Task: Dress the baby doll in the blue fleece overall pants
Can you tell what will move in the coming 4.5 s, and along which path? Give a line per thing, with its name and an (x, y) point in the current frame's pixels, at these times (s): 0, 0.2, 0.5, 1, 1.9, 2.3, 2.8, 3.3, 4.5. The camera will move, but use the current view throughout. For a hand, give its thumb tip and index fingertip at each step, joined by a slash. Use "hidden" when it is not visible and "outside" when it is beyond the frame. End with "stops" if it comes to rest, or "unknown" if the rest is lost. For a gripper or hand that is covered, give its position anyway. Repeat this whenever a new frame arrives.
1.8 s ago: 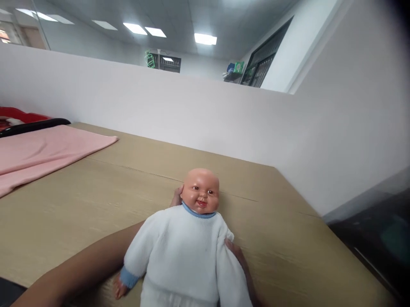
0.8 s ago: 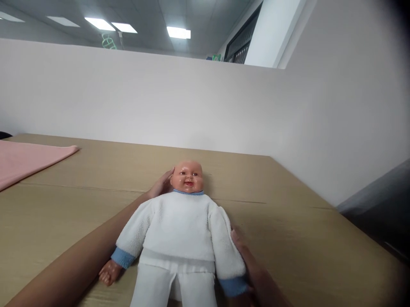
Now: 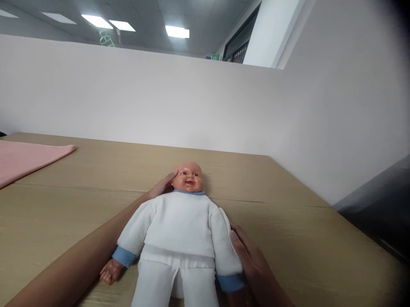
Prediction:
baby doll in white top: (181, 239) (180, 239) (181, 239) (180, 239) (181, 239) (180, 239) (181, 239) (179, 237) (177, 264)

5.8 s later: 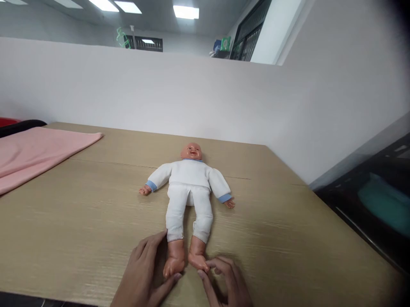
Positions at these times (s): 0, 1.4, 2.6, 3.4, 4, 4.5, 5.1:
left hand: (173, 267)/(168, 234) outside outside outside outside (144, 288)/(153, 272) outside
right hand: (207, 268)/(208, 266) outside unknown

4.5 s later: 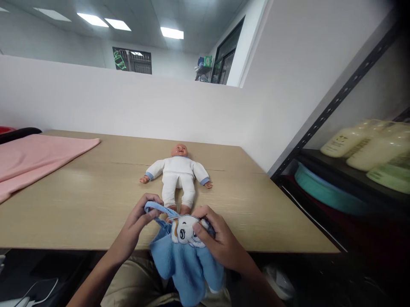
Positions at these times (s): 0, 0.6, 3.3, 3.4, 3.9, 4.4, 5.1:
blue fleece overall pants: (187, 256) (166, 258) (174, 251) (174, 250) (182, 227) stops
left hand: (158, 207)/(160, 207) (167, 233)/(169, 232) (164, 237)/(175, 243) (164, 235)/(173, 248) (177, 228)/(176, 217) (166, 220)/(162, 218) (161, 220)/(162, 206)
right hand: (193, 224)/(192, 224) (184, 258)/(185, 242) unknown

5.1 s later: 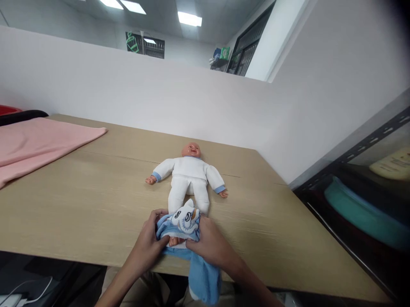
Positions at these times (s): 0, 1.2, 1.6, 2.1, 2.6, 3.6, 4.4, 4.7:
blue fleece overall pants: (191, 243) (198, 230) (198, 229) (201, 224) (203, 224) (199, 215) stops
left hand: (168, 233)/(170, 215) (196, 207)/(195, 198) (200, 208)/(194, 201) (194, 213)/(195, 212) (190, 224)/(190, 222) (192, 209)/(201, 209) (199, 202)/(203, 205) (202, 202)/(204, 205)

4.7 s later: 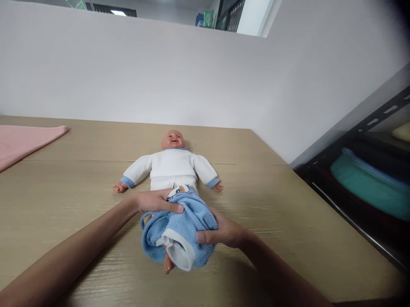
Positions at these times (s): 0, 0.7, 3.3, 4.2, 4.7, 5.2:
blue fleece overall pants: (181, 227) (179, 225) (182, 233) (175, 236) (176, 224) (175, 207)
left hand: (183, 214)/(191, 211) (160, 241)/(173, 233) (186, 231)/(187, 223) (152, 243)/(150, 236) (147, 215)/(148, 214) (154, 189)/(154, 188)
right hand: (197, 240)/(181, 221) (202, 262)/(176, 223) (202, 238)/(199, 225) (198, 203)/(198, 202) (201, 200)/(199, 197) (193, 190)/(189, 184)

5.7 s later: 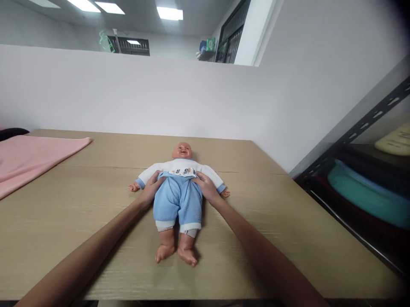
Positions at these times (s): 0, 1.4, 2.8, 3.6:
blue fleece overall pants: (179, 197) (185, 200) (183, 205) (178, 200)
left hand: (168, 176)/(167, 177) (174, 176)/(171, 182) (163, 174)/(164, 177) (159, 177)/(161, 175)
right hand: (190, 178)/(189, 177) (195, 175)/(196, 177) (177, 167)/(175, 164) (166, 163)/(157, 161)

